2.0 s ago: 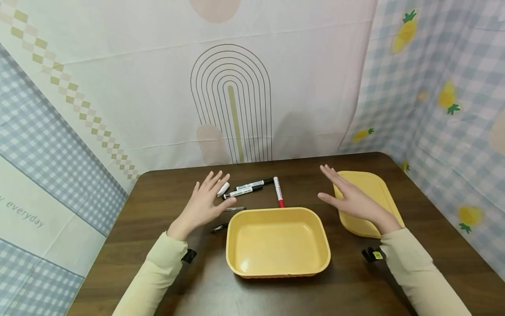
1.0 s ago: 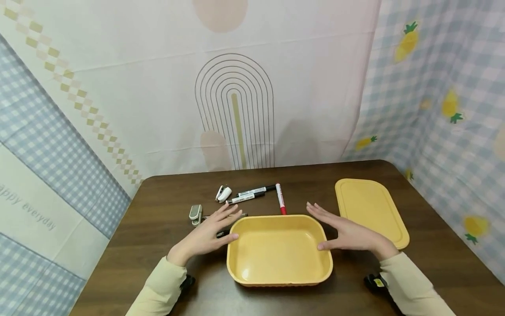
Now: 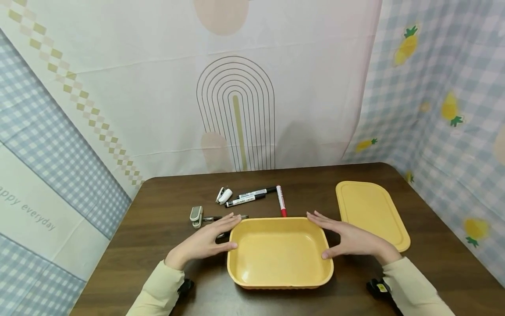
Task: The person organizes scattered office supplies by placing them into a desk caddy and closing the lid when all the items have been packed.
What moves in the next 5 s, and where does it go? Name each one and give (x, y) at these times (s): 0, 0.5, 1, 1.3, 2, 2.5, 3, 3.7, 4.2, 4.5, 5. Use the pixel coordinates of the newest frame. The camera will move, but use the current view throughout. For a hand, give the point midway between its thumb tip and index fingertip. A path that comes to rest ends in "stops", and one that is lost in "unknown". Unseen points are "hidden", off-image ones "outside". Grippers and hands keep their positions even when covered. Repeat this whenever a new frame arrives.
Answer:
grey and cream mini stapler: (196, 216) (196, 216) (196, 216) (196, 216) (197, 214) (196, 214) (196, 214) (195, 204) (190, 186) (188, 178) (195, 168)
left hand: (240, 230) (225, 211) (209, 203) (203, 202) (205, 208) (202, 209) (200, 210) (198, 198) (194, 181) (191, 170) (200, 162)

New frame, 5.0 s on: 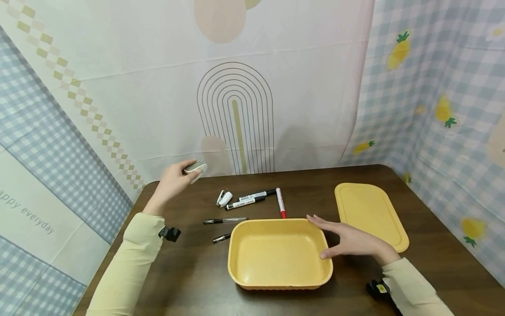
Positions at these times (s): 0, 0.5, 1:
grey and cream mini stapler: (196, 169) (214, 156) (234, 150)
left hand: (200, 164) (221, 151) (241, 146)

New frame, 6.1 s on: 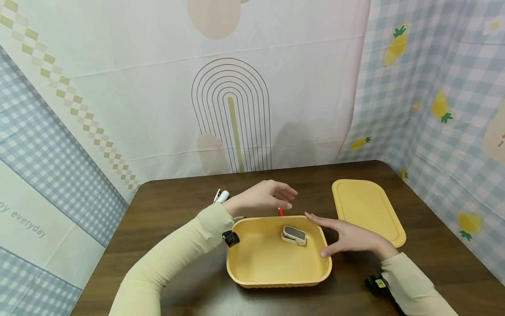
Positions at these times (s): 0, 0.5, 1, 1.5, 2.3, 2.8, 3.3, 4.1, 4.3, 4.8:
clear gel pen with black grip: (238, 218) (238, 218) (238, 218) (238, 218) (238, 218) (238, 218) (219, 219) stops
left hand: (296, 202) (279, 177) (256, 167) (233, 176) (216, 202) (215, 212) (214, 220) (214, 222) stops

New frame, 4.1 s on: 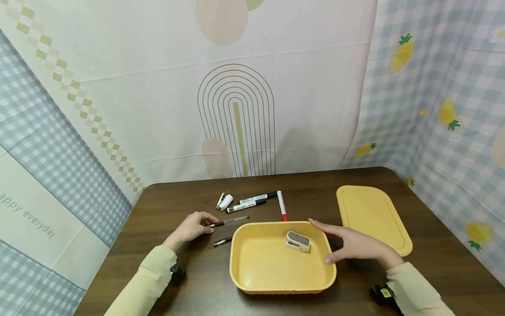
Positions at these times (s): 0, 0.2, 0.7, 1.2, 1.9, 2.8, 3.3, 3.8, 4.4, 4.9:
clear gel pen with black grip: (226, 222) (227, 222) (226, 224) (227, 222) (218, 210) (215, 196) (228, 186) (245, 174) (266, 167) (287, 187)
left hand: (217, 226) (217, 226) (216, 228) (215, 225) (209, 214) (203, 199) (216, 189) (232, 175) (251, 166) (271, 180)

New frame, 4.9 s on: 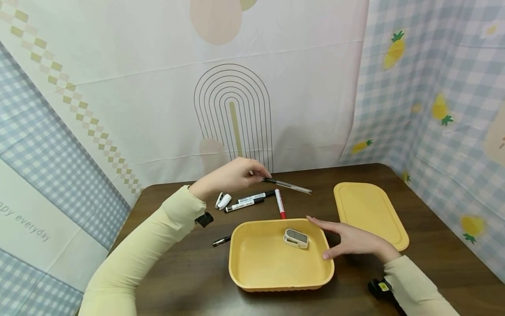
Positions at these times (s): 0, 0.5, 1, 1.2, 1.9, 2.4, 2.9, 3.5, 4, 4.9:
clear gel pen with black grip: (283, 184) (293, 210) (296, 229) (296, 235) (292, 248) (291, 251) (289, 248) (286, 254) stops
left hand: (268, 178) (279, 201) (283, 218) (283, 223) (280, 235) (278, 239) (276, 241) (274, 230) (270, 214) (245, 193)

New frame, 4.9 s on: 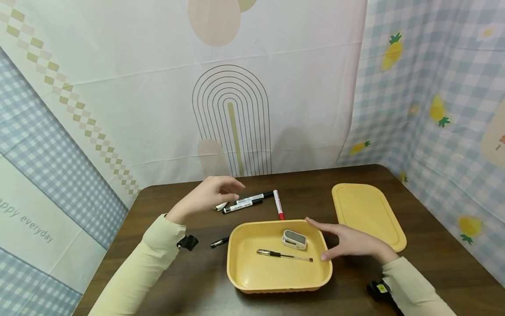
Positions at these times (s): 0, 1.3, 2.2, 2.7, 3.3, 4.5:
clear gel pen with black grip: (225, 240) (225, 240) (226, 237) (226, 238) (226, 237) (221, 190)
left hand: (244, 193) (228, 217) (231, 237) (231, 240) (229, 237) (213, 193)

